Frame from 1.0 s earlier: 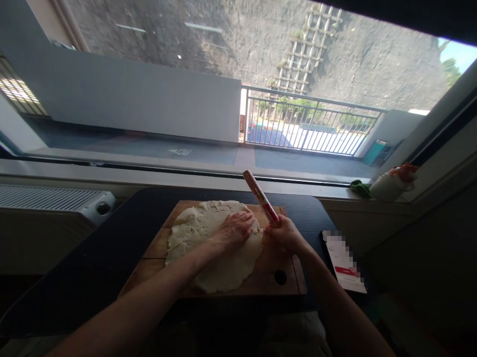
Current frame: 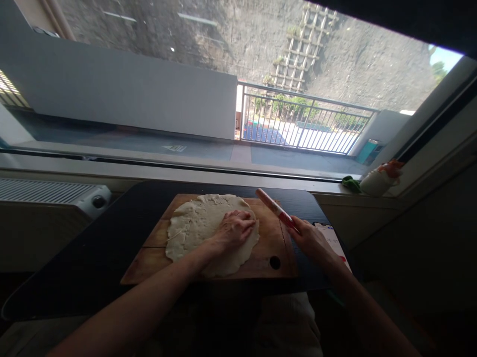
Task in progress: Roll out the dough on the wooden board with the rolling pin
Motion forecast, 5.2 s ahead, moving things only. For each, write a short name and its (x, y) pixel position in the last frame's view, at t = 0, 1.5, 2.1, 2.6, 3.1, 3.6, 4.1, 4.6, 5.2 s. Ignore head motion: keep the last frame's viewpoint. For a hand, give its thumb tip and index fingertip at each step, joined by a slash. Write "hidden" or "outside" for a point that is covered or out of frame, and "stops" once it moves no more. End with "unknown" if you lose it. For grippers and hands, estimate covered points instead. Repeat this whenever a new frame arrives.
wooden rolling pin with red and white label: (282, 215) (275, 214) (276, 223) (280, 232) (283, 235) (281, 224) (221, 224) (226, 219) (225, 217)
left hand: (253, 229)/(258, 225) (256, 227)/(259, 221) (249, 217)/(249, 211) (280, 209)/(277, 199) (281, 214)/(276, 203) (275, 203)/(271, 196) (209, 222)/(210, 213) (214, 208)/(211, 197) (214, 209)/(213, 199)
right hand: (292, 230)/(288, 223) (281, 228)/(281, 218) (290, 235)/(286, 223) (312, 248)/(299, 237) (315, 251)/(306, 247) (314, 241)/(302, 233) (242, 224)/(239, 216) (248, 197)/(249, 193) (242, 201)/(243, 201)

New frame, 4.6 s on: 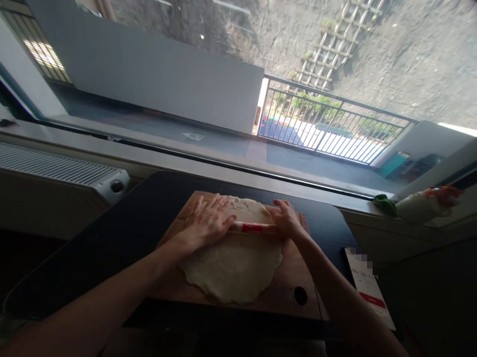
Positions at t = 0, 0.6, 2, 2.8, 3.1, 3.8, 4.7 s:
wooden rolling pin with red and white label: (244, 227) (245, 226) (242, 214) (245, 223) (243, 238) (245, 227) (243, 244)
left hand: (234, 214)/(231, 199) (235, 216)/(233, 203) (233, 197)/(228, 187) (235, 214)/(230, 202) (232, 228)/(229, 209) (235, 216)/(229, 204) (229, 241)/(228, 228)
right hand: (272, 206)/(272, 200) (264, 209)/(264, 208) (263, 195)/(268, 188) (272, 211)/(274, 204) (272, 229)/(273, 217) (270, 218)/(274, 209) (281, 243)/(276, 233)

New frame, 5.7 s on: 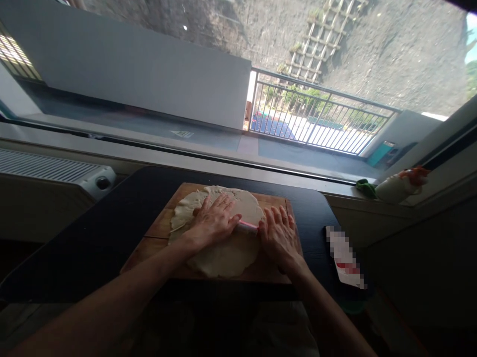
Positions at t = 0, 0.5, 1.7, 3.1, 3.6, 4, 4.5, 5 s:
wooden rolling pin with red and white label: (244, 226) (245, 216) (245, 214) (246, 235) (248, 232) (247, 231) (246, 233) (247, 235)
left hand: (242, 209)/(238, 197) (243, 204)/(238, 191) (245, 199)/(240, 188) (260, 241)/(255, 228) (271, 238)/(263, 221) (271, 238)/(263, 222) (270, 240)/(260, 223) (269, 243)/(256, 221)
right hand: (264, 216)/(267, 204) (266, 201)/(270, 193) (264, 192)/(267, 187) (265, 214)/(262, 213) (263, 213)/(260, 215) (262, 214)/(263, 216) (259, 213)/(264, 215) (262, 217)/(266, 217)

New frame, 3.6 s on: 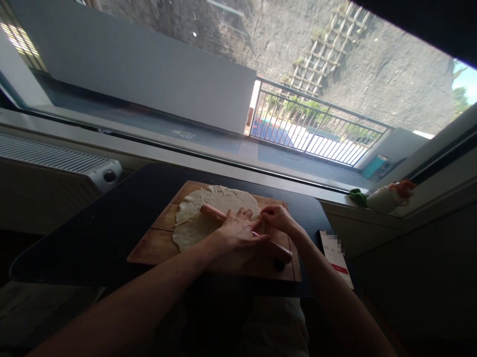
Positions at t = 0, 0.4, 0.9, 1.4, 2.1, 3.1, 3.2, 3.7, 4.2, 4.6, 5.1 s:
wooden rolling pin with red and white label: (248, 231) (248, 230) (247, 232) (247, 234) (276, 231) (285, 235) (284, 240) (282, 242) (294, 242) (290, 262) (292, 269)
left hand: (270, 237)/(263, 222) (270, 237)/(262, 223) (269, 239)/(260, 223) (268, 241)/(256, 222) (274, 205)/(273, 203) (294, 207)/(285, 200) (290, 212)/(283, 203) (290, 212)/(283, 202) (290, 188)/(284, 182) (293, 240)/(286, 225) (292, 245)/(288, 228)
right hand: (263, 215)/(260, 217) (262, 216)/(262, 217) (259, 215)/(263, 217) (261, 218)/(265, 218) (302, 264)/(296, 249) (313, 261)/(306, 248) (310, 268)/(304, 249) (308, 270)/(304, 254) (320, 270)/(317, 266) (321, 297)/(316, 287) (324, 306)/(318, 302)

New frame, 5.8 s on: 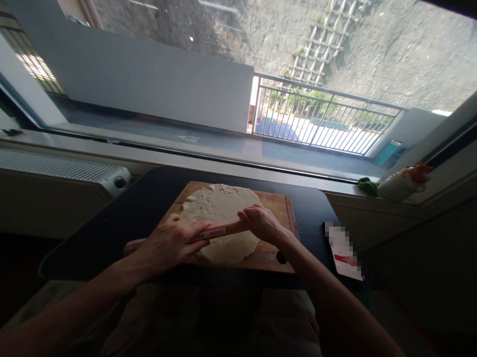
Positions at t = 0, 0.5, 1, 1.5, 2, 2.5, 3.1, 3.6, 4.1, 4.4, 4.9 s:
wooden rolling pin with red and white label: (212, 233) (215, 248) (217, 252) (222, 260) (225, 232) (244, 259) (247, 257) (204, 258) (195, 276) (204, 250) (223, 223)
left hand: (211, 241)/(217, 227) (209, 257)/(223, 239) (205, 264)/(221, 244) (213, 274)/(224, 252) (216, 248)/(223, 226) (234, 292)/(249, 246) (232, 281)/(245, 244) unknown
right hand: (241, 212)/(245, 222) (232, 225)/(236, 210) (229, 225)/(232, 210) (227, 225)/(232, 211) (243, 192)/(243, 187) (243, 221)/(243, 209) (262, 215)/(264, 204) (215, 220)/(222, 204) (218, 233)/(223, 214) (239, 253)/(235, 231) (248, 235)/(241, 229)

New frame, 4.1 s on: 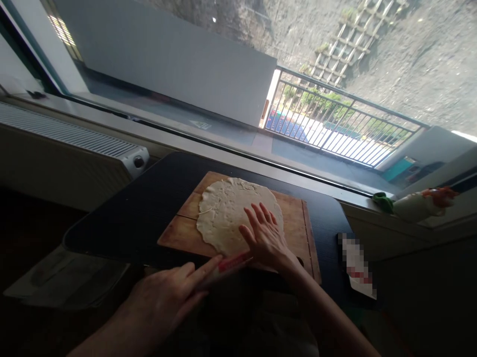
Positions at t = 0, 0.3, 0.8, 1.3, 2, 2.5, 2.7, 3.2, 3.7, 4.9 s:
wooden rolling pin with red and white label: (216, 270) (229, 245) (245, 219) (246, 221) (245, 228) (242, 224) (249, 207) (245, 205) (246, 208) (254, 199)
left hand: (197, 291)/(219, 262) (201, 257)/(226, 239) (239, 190)/(240, 180) (243, 201)/(240, 188) (231, 214)/(234, 199) (211, 192)/(210, 190) (209, 184)/(209, 182) (238, 185)/(235, 178) (240, 182)/(236, 174) (221, 177)/(218, 177)
right hand: (241, 229)/(245, 210) (262, 254)/(259, 230) (270, 235)/(262, 228) (271, 236)/(263, 225) (273, 243)/(265, 231) (272, 237)/(266, 230) (271, 223)/(267, 218) (263, 220)/(257, 211) (266, 224)/(260, 211) (269, 217)/(266, 210)

